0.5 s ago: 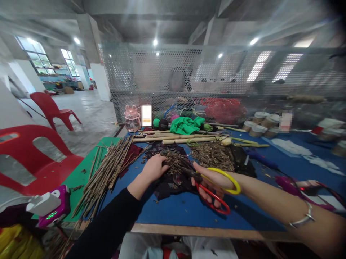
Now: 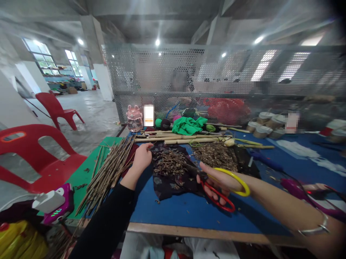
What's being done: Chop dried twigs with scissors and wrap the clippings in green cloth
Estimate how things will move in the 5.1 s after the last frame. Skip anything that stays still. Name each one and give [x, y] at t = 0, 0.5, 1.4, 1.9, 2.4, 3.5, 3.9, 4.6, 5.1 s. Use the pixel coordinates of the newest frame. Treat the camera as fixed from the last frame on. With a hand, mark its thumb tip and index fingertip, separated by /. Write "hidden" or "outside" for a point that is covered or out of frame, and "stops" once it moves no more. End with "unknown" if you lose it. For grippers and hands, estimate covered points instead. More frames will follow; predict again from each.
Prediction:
scissors with red and yellow handles: [210, 181] [210, 183] [193, 178] [195, 178] [192, 179] [197, 167] [195, 168] [198, 162] [197, 163]
left hand: [148, 152]/[154, 146] [158, 171]/[155, 170] [171, 165]/[173, 164] [170, 164]/[171, 165] [172, 165]/[174, 166] [150, 159]/[149, 160] [147, 158]/[148, 159] [171, 146]/[169, 147] [162, 144]/[160, 142]
right hand: [199, 161]/[199, 183] [200, 164]/[200, 185] [184, 161]/[185, 181] [183, 163]/[187, 181] [183, 163]/[184, 182] [199, 153]/[185, 165] [196, 154]/[184, 167] [201, 150]/[187, 160] [199, 152]/[189, 161]

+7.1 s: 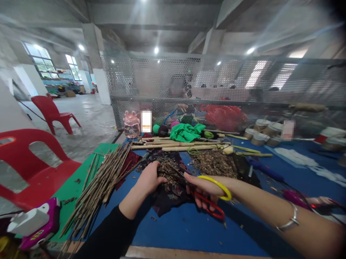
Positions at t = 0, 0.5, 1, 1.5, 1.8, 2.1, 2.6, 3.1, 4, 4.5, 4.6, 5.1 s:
scissors with red and yellow handles: [199, 189] [192, 187] [193, 191] [217, 198] [216, 199] [216, 198] [196, 187] [199, 188] [205, 191] [197, 188] [195, 186] [187, 184]
small heap of twig clippings: [170, 173] [172, 175] [172, 175] [179, 179] [179, 178] [174, 176] [173, 177] [171, 177] [170, 175] stops
left hand: [165, 180]/[160, 164] [166, 176]/[168, 176] [163, 174]/[165, 174] [177, 164]/[170, 158] [175, 174]/[175, 169] [165, 169]/[164, 160] [165, 175]/[168, 171] [162, 176]/[171, 176] [163, 184]/[164, 162] [164, 177]/[165, 170] [164, 175]/[165, 169] [165, 176]/[169, 176]
right hand: [184, 172]/[191, 196] [180, 166]/[184, 192] [178, 175]/[186, 193] [206, 177]/[207, 198] [204, 179]/[206, 200] [204, 178]/[204, 200] [184, 166]/[187, 192] unknown

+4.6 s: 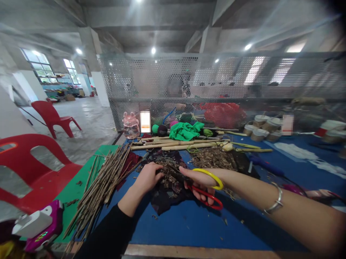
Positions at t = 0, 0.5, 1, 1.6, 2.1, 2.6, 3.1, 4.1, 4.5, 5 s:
scissors with red and yellow handles: [195, 183] [186, 182] [197, 186] [187, 184] [193, 187] [217, 196] [215, 198] [196, 189] [192, 191] [211, 197]
small heap of twig clippings: [170, 174] [170, 173] [169, 174] [170, 173] [170, 175] [175, 179] [176, 180] [172, 175] stops
left hand: [163, 174]/[164, 168] [165, 175]/[169, 175] [160, 167]/[161, 164] [165, 173]/[166, 173] [162, 171]/[164, 169] [177, 172]/[176, 163] [172, 170]/[171, 168] [167, 170]/[166, 173] [165, 172]/[164, 175] [162, 169]/[156, 166]
right hand: [180, 167]/[188, 189] [172, 167]/[180, 187] [184, 165]/[187, 189] [176, 167]/[179, 189] [177, 172]/[184, 193] [204, 173]/[206, 196] [201, 177]/[205, 200] [182, 170]/[186, 192] [175, 174]/[183, 192] [196, 176]/[201, 199]

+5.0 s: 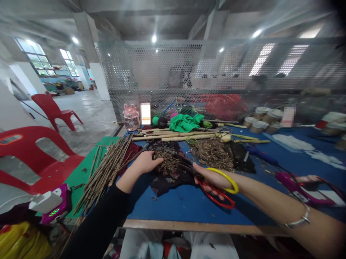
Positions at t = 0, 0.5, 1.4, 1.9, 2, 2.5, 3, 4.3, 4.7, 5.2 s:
scissors with red and yellow handles: [205, 181] [207, 182] [196, 175] [200, 179] [199, 179] [208, 184] [192, 171] [270, 192] [259, 200] [259, 200]
thin green vine sprig: [192, 141] [192, 141] [192, 141] [192, 141] [192, 141] [192, 141] [192, 141] [192, 141] [193, 138] [189, 132]
left hand: [161, 157]/[156, 155] [165, 158]/[165, 154] [160, 155]/[157, 150] [159, 161]/[160, 160] [159, 157]/[161, 153] [168, 163]/[164, 153] [164, 162]/[164, 156] [160, 154]/[160, 152] [162, 154]/[163, 152] [163, 154]/[165, 152]
right hand: [193, 163]/[197, 183] [195, 163]/[198, 184] [182, 160]/[187, 176] [187, 164]/[192, 182] [187, 164]/[192, 183] [190, 170]/[199, 185] [178, 152]/[184, 175] [260, 187]/[266, 186] [194, 144]/[199, 142] [186, 134]/[188, 135]

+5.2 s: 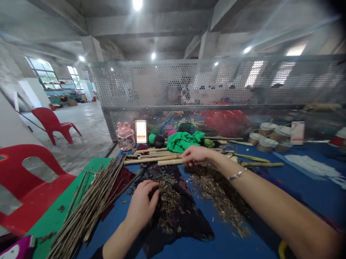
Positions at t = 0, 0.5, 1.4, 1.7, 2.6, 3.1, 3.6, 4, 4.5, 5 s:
dark patterned cloth: [174, 213] [174, 213] [169, 210] [180, 212] [199, 209] [203, 217] stops
small heap of twig clippings: [168, 195] [168, 195] [163, 196] [178, 201] [244, 221] stops
large heap of twig clippings: [216, 190] [216, 190] [216, 190] [216, 190] [216, 190] [216, 190] [231, 196] [231, 198] [223, 193] [220, 189]
thin green vine sprig: [188, 158] [190, 142] hidden hidden hidden hidden hidden hidden hidden hidden
pale dried bud with stem: [232, 158] [232, 158] [232, 158] [232, 158] [232, 158] [232, 158] [232, 158] [232, 158] [232, 158] [226, 156]
left hand: [156, 189]/[159, 186] [155, 187]/[157, 182] [142, 185]/[137, 185] [155, 187]/[155, 187] [171, 177]/[166, 175] [221, 172]/[216, 169] [228, 177]/[227, 174] [226, 183]/[225, 180] [201, 167]/[199, 166] [169, 183]/[171, 180]
right hand: [184, 158]/[187, 158] [188, 138]/[189, 139] [174, 175]/[177, 172] [189, 169]/[191, 169] [253, 224]/[256, 226] [251, 190]/[251, 182] [258, 189]/[244, 178] [258, 183]/[247, 176] [234, 186]/[222, 180] [216, 156]/[218, 159]

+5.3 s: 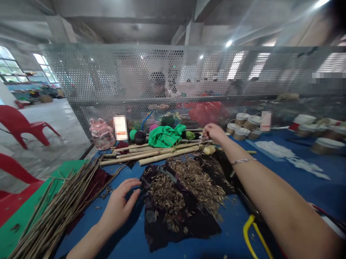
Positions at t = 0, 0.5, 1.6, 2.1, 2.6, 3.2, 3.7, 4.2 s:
dark patterned cloth: [175, 212] [175, 212] [159, 210] [160, 201] [160, 201] [159, 202] [156, 213] [159, 203]
small heap of twig clippings: [167, 194] [167, 194] [150, 195] [152, 191] [151, 189] [150, 191] [140, 194] [151, 191]
large heap of twig clippings: [196, 181] [196, 181] [185, 179] [185, 173] [183, 173] [179, 167] [149, 192] [153, 188]
left hand: [138, 190]/[142, 186] [138, 188]/[142, 183] [133, 177]/[129, 182] [145, 170]/[145, 166] [134, 171]/[131, 165] [136, 177]/[135, 179] [130, 172]/[135, 174] [130, 173]/[134, 174]
right hand: [206, 127]/[201, 132] [174, 151]/[174, 151] [180, 194]/[170, 173] [181, 185]/[177, 171] [179, 184]/[178, 167] [183, 172]/[176, 160] [137, 199]/[136, 182] [149, 163]/[152, 161]

